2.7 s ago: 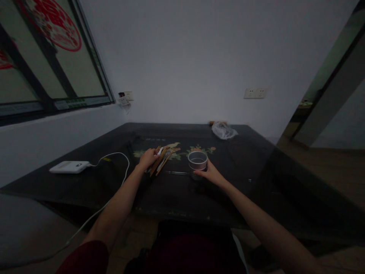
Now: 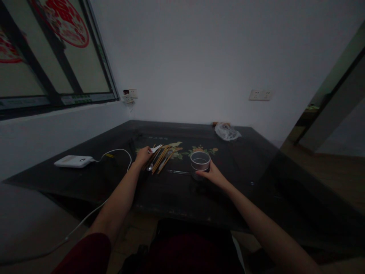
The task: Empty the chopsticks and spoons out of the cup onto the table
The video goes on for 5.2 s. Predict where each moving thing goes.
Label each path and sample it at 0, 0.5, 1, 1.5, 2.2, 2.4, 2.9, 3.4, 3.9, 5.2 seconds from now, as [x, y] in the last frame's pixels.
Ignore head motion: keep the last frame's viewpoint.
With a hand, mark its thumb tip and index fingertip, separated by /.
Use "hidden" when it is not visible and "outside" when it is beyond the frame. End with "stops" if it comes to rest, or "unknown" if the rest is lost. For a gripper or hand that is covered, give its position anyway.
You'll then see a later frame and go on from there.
translucent plastic cup: [200, 164] [200, 165] [200, 165] [199, 165] [185, 150] [156, 135] [140, 146] stops
left hand: [152, 153]/[151, 152] [148, 150]/[146, 150] [154, 154]/[153, 154] [158, 150]/[156, 146] [187, 160]/[182, 146] [163, 143]/[154, 135] [146, 151]/[135, 146] [148, 137]/[141, 130] [199, 180]/[197, 182] [198, 180]/[195, 182]
right hand: [196, 172]/[200, 155] [196, 172]/[200, 156] [197, 172]/[200, 156] [196, 172]/[200, 156] [197, 168]/[196, 158] [196, 169]/[193, 166] [195, 175]/[194, 172] [196, 174]/[194, 172] [202, 176]/[199, 177] [203, 176]/[200, 177]

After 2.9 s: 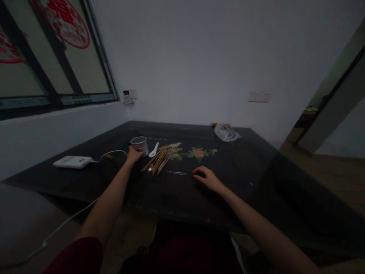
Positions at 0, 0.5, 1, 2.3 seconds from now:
left hand: [146, 151]/[135, 146] [147, 138]/[141, 131] [198, 181]/[196, 183] [197, 181]/[194, 182]
right hand: [194, 176]/[193, 173] [195, 175]/[193, 173] [202, 177]/[198, 177] [202, 176]/[199, 178]

